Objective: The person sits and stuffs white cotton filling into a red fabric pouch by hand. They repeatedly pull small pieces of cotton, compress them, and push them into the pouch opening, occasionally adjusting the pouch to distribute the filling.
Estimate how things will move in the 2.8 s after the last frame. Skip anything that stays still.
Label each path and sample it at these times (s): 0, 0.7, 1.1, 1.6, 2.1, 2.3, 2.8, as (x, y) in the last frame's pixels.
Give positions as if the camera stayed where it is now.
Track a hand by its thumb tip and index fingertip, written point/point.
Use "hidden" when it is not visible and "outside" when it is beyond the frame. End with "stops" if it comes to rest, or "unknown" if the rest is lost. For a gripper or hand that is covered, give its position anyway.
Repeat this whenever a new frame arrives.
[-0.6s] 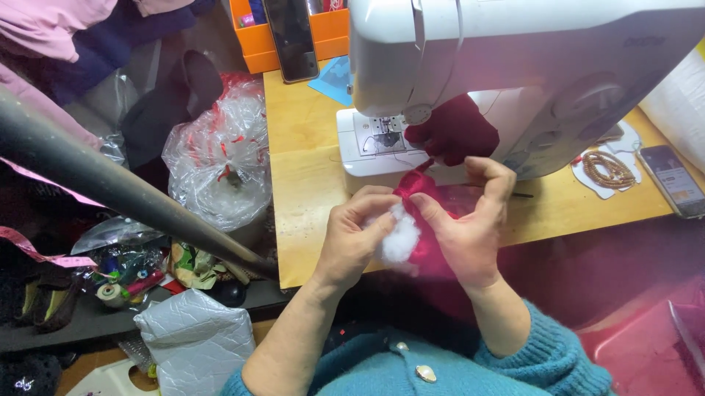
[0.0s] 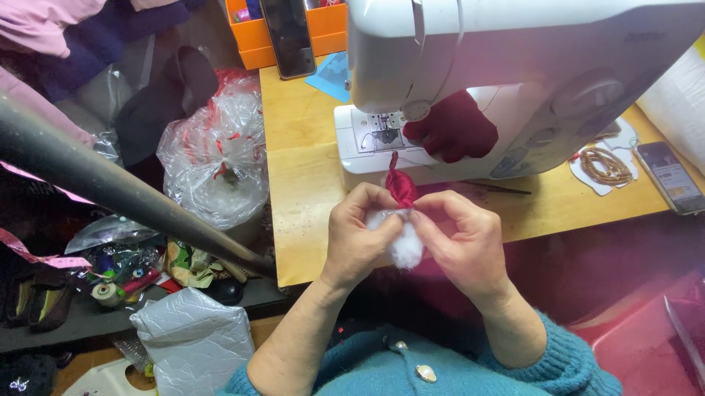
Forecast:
red satin fabric pouch: (401, 187) (398, 187) (393, 190) (403, 182) (405, 184) (410, 181) (415, 177)
wad of white cotton filling: (403, 242) (402, 247) (401, 251) (388, 236) (394, 245) (399, 242) (409, 238)
left hand: (404, 220)/(396, 207) (397, 224)/(395, 215) (392, 216)/(383, 213) (379, 222)/(381, 200) (391, 226)/(391, 202) (387, 219)/(381, 199) (384, 241)/(404, 218)
right hand: (409, 213)/(409, 209) (411, 213)/(405, 213) (405, 217)/(401, 220) (417, 207)/(416, 205) (406, 222)/(409, 223) (408, 223)/(409, 223) (422, 222)/(420, 217)

